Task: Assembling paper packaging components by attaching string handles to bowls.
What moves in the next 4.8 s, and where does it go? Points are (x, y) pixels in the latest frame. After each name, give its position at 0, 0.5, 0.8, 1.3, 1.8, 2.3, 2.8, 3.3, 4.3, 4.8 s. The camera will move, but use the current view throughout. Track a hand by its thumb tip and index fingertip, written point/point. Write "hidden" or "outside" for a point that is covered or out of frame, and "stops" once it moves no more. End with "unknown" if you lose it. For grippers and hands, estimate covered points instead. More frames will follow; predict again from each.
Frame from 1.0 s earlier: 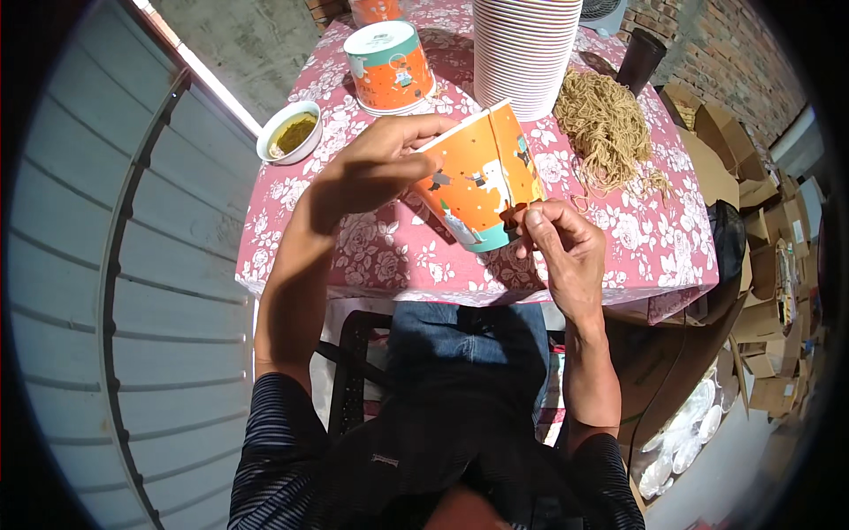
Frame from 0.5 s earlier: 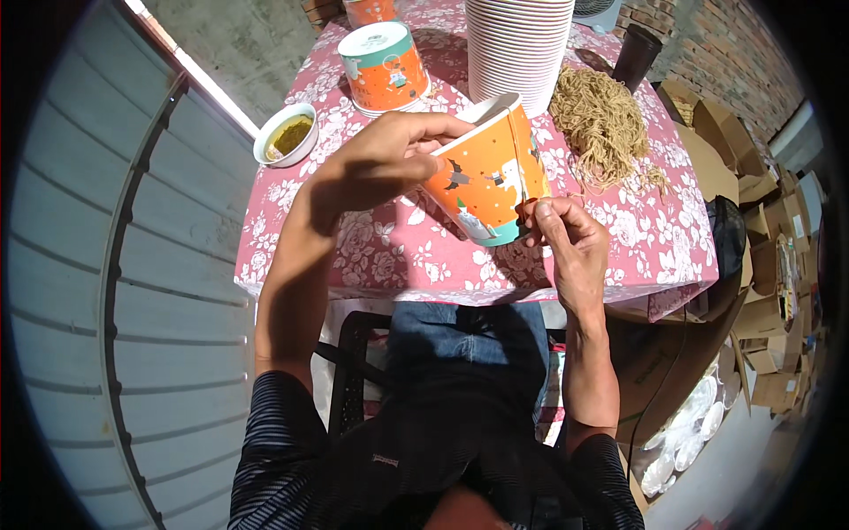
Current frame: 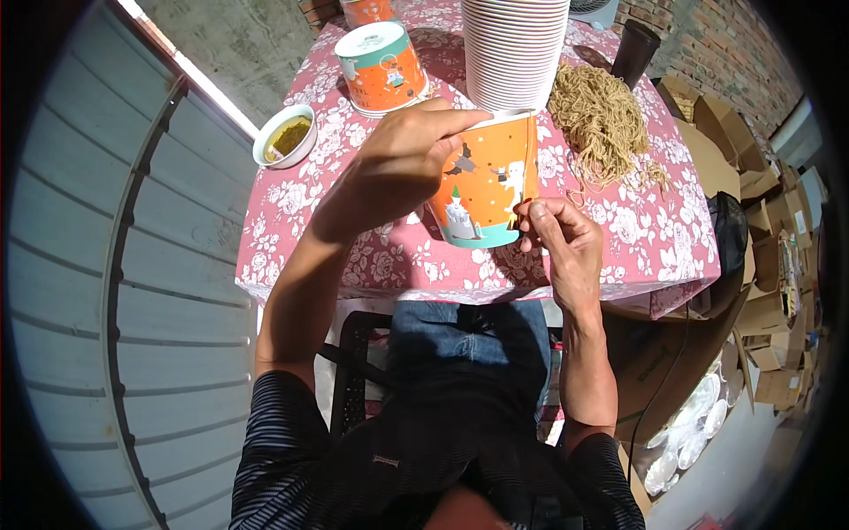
orange printed paper bowl with white interior: (483, 179) (489, 178) (490, 177) (502, 184) (509, 165) (507, 166) (510, 164) (509, 165) (505, 176) (501, 181)
piece of tan twine: (527, 156) (539, 158) (537, 157) (545, 166) (549, 153) (555, 182) (559, 186) (556, 188) (555, 192) (549, 204)
left hand: (455, 140)/(476, 123) (488, 132)/(498, 127) (486, 131)/(482, 135) (499, 163)/(493, 160) (497, 206)/(492, 189) (494, 225)/(486, 210) (501, 229)/(512, 191) (505, 236)/(517, 196) (533, 229)/(530, 221) (518, 224)/(511, 222)
right hand: (535, 207)/(520, 209) (539, 205)/(524, 209) (538, 205)/(522, 207) (542, 218)/(526, 222) (545, 231)/(529, 237) (537, 250)/(539, 253) (533, 240)/(528, 250) (532, 236)/(526, 244) (537, 243)/(531, 253) (537, 270)/(539, 245)

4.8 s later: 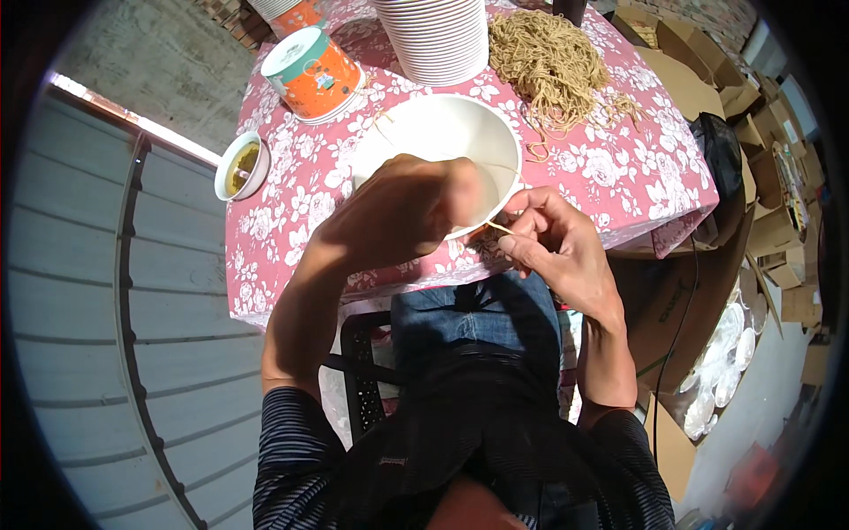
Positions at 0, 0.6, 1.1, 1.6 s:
piece of tan twine: (497, 167) (476, 189) (475, 184) (512, 207)
left hand: (467, 198)/(461, 197) (451, 188)/(451, 193) (488, 229)/(490, 177) (504, 233)/(508, 201)
right hand: (501, 241)/(499, 213) (493, 226)/(493, 198) (498, 206)/(491, 197) (529, 206)/(519, 200)

